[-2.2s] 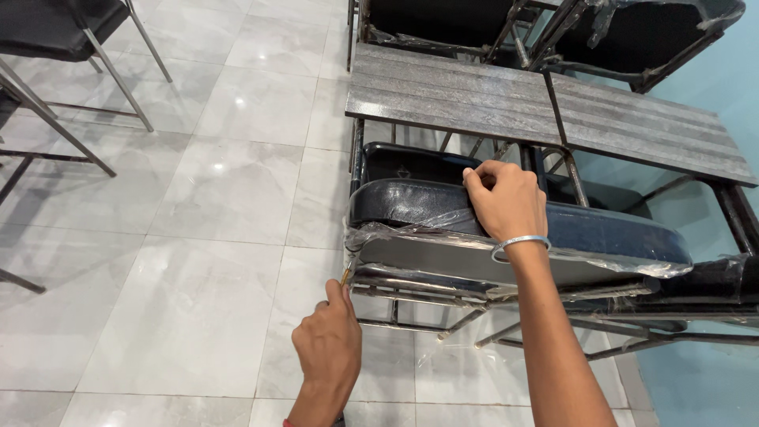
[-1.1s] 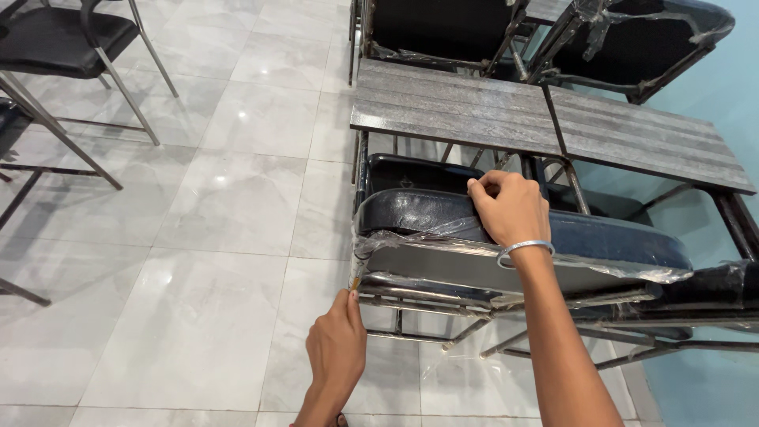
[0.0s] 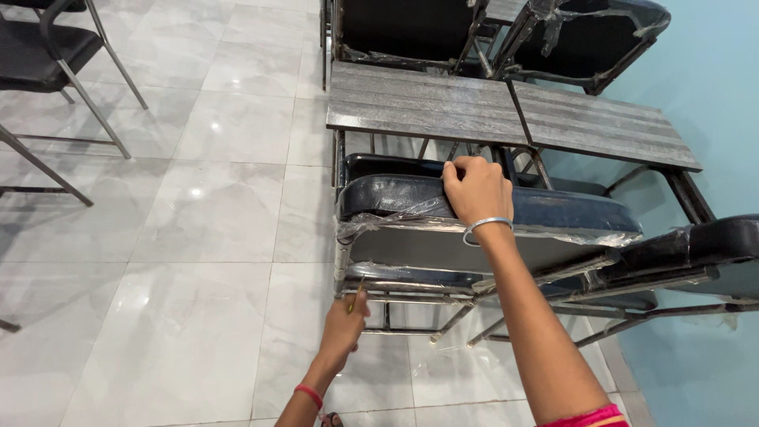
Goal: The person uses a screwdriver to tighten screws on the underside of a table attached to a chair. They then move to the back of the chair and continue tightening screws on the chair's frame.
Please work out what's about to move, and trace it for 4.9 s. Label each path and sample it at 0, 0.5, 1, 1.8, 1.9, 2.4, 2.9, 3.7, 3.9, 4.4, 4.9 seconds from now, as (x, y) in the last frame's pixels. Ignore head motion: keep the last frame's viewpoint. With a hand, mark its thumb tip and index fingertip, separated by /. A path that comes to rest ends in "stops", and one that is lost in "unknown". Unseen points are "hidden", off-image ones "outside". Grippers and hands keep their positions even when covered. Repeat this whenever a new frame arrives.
yellow-handled screwdriver: (352, 300) (353, 290) (341, 303) (336, 299) (336, 298) (339, 291) (341, 301) (342, 290) stops
left hand: (362, 291)/(365, 318) (362, 294)/(367, 306) (349, 307)/(353, 306) (341, 290)/(351, 297) (340, 290)/(351, 297) (340, 289)/(354, 297) (338, 280)/(366, 304) (344, 288)/(347, 307) (344, 293)/(346, 311) (343, 291)/(346, 310) (341, 287)/(344, 297)

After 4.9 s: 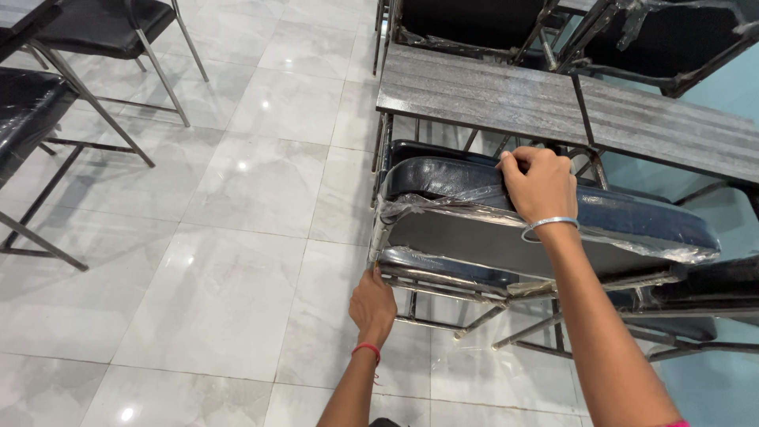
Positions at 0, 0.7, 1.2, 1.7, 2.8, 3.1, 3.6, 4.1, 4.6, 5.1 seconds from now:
yellow-handled screwdriver: (376, 270) (332, 234) (374, 273) (379, 266) (375, 271) (378, 269) (342, 268) (381, 276) (387, 269) (434, 264)
left hand: (376, 269)/(378, 279) (330, 227)/(339, 248) (373, 265)/(378, 286) (380, 262)/(392, 285) (377, 263)/(386, 290) (377, 264)/(377, 287) (340, 259)/(343, 277) (383, 270)/(379, 291) (397, 268)/(399, 277) (441, 275)/(434, 278)
right hand: (505, 152)/(504, 164) (506, 154)/(504, 164) (504, 153)/(504, 163) (506, 152)/(504, 162) (506, 153)/(504, 164) (506, 152)/(504, 164) (504, 152)/(503, 162) (505, 153)/(506, 163) (519, 146)/(513, 158) (532, 147)/(524, 159)

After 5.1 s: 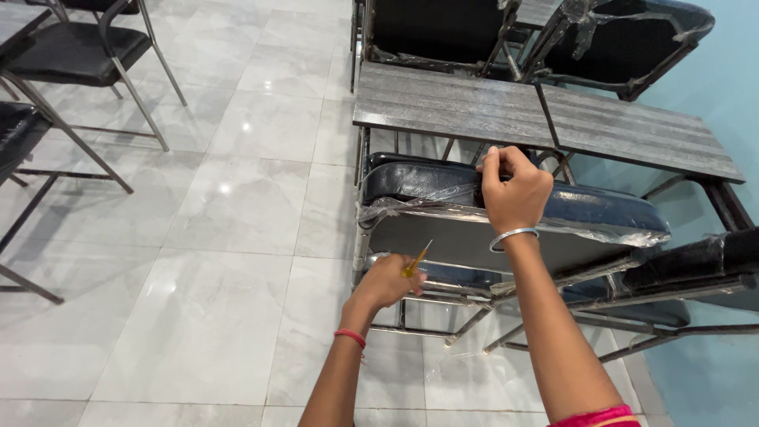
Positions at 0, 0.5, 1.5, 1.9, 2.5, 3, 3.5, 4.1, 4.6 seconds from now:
yellow-handled screwdriver: (414, 264) (431, 251) (471, 178) (505, 170) (525, 174) (594, 290) (536, 366) (554, 323) (558, 320)
left hand: (421, 275)/(415, 279) (454, 247)/(446, 246) (483, 180)/(469, 165) (470, 194)/(473, 174) (468, 193)/(464, 191) (469, 184)/(461, 179) (570, 178)/(543, 179) (558, 175)/(529, 181) (545, 175)/(529, 186)
right hand: (493, 147)/(488, 159) (462, 191)/(472, 170) (487, 191)/(481, 181) (517, 182)/(496, 186) (547, 189)/(508, 205) (584, 302)/(565, 292) (536, 371)/(526, 371) (558, 328)/(543, 327) (559, 322)/(547, 321)

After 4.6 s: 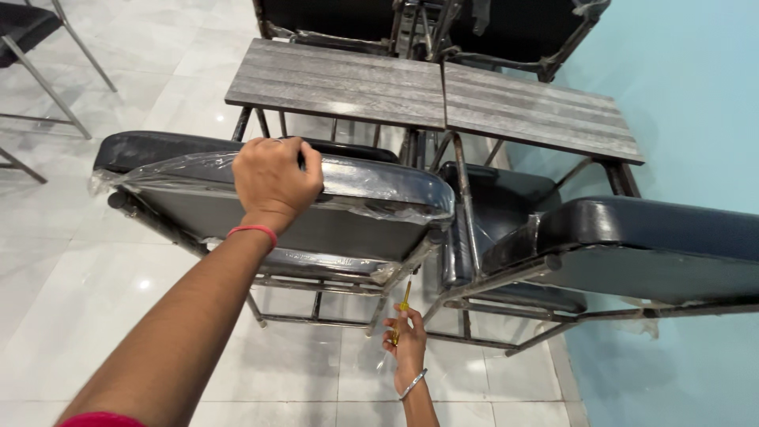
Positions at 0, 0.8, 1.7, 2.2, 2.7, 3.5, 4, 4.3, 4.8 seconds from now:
yellow-handled screwdriver: (403, 308) (401, 308) (409, 299) (411, 287) (409, 289) (410, 284) (413, 287) (411, 309) (412, 295)
right hand: (402, 311)/(394, 310) (410, 306)/(384, 304) (416, 295)/(401, 289) (412, 284)/(406, 308) (414, 285)/(411, 304) (411, 285)/(406, 310) (417, 290)/(407, 303) (417, 300)/(406, 294) (408, 297)/(409, 296)

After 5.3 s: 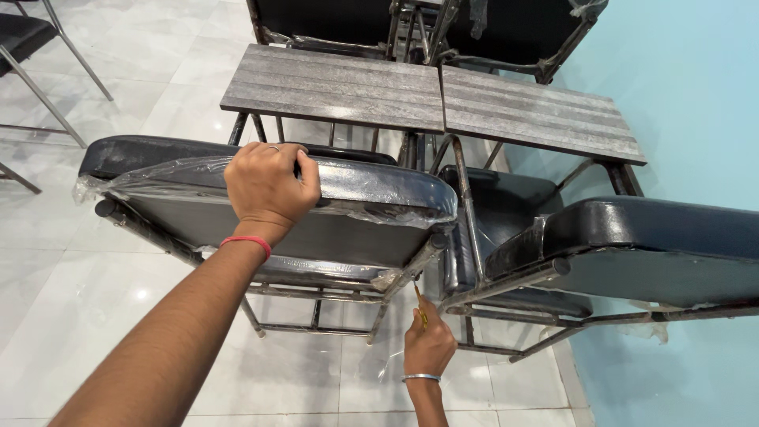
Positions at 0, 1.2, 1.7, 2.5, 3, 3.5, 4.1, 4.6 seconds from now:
yellow-handled screwdriver: (421, 311) (417, 341) (418, 359) (444, 316) (447, 275) (411, 311) (415, 344) (414, 309)
left hand: (300, 152)/(297, 163) (300, 149)/(299, 156) (295, 147)/(295, 151) (304, 143)/(289, 146) (364, 290)/(364, 286) (403, 327)/(407, 313) (408, 364)/(412, 349) (405, 337)/(411, 318)
right hand: (418, 313)/(422, 298) (418, 352)/(420, 341) (423, 369)/(428, 365) (450, 326)/(462, 324) (445, 305)/(453, 298) (402, 331)/(413, 322) (415, 356)/(420, 345) (411, 327)/(422, 314)

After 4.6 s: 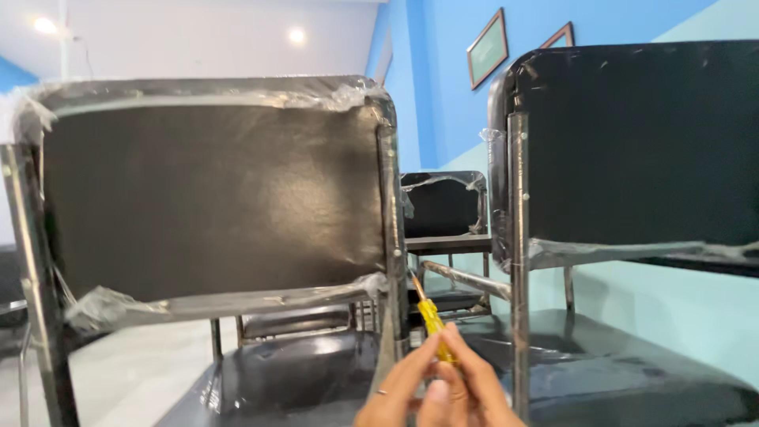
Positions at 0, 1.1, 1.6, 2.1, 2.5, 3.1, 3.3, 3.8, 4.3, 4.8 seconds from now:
yellow-handled screwdriver: (429, 313) (397, 290) (412, 289) (407, 289) (406, 287) (413, 285) (413, 284) (411, 286) (400, 289) (405, 285)
left hand: (438, 381)/(432, 333) (402, 360)/(389, 315) (428, 335)/(410, 302) (419, 348)/(400, 301) (422, 354)/(407, 305) (433, 359)/(416, 307) (434, 358)/(417, 308) (428, 355)/(412, 307) (420, 348)/(401, 305) (421, 346)/(403, 300)
right hand: (446, 378)/(450, 338) (404, 360)/(402, 321) (432, 351)/(426, 322) (428, 341)/(418, 309) (434, 342)/(420, 306) (448, 347)/(428, 304) (449, 344)/(429, 303) (438, 340)/(423, 304) (427, 339)/(416, 307) (429, 337)/(416, 303)

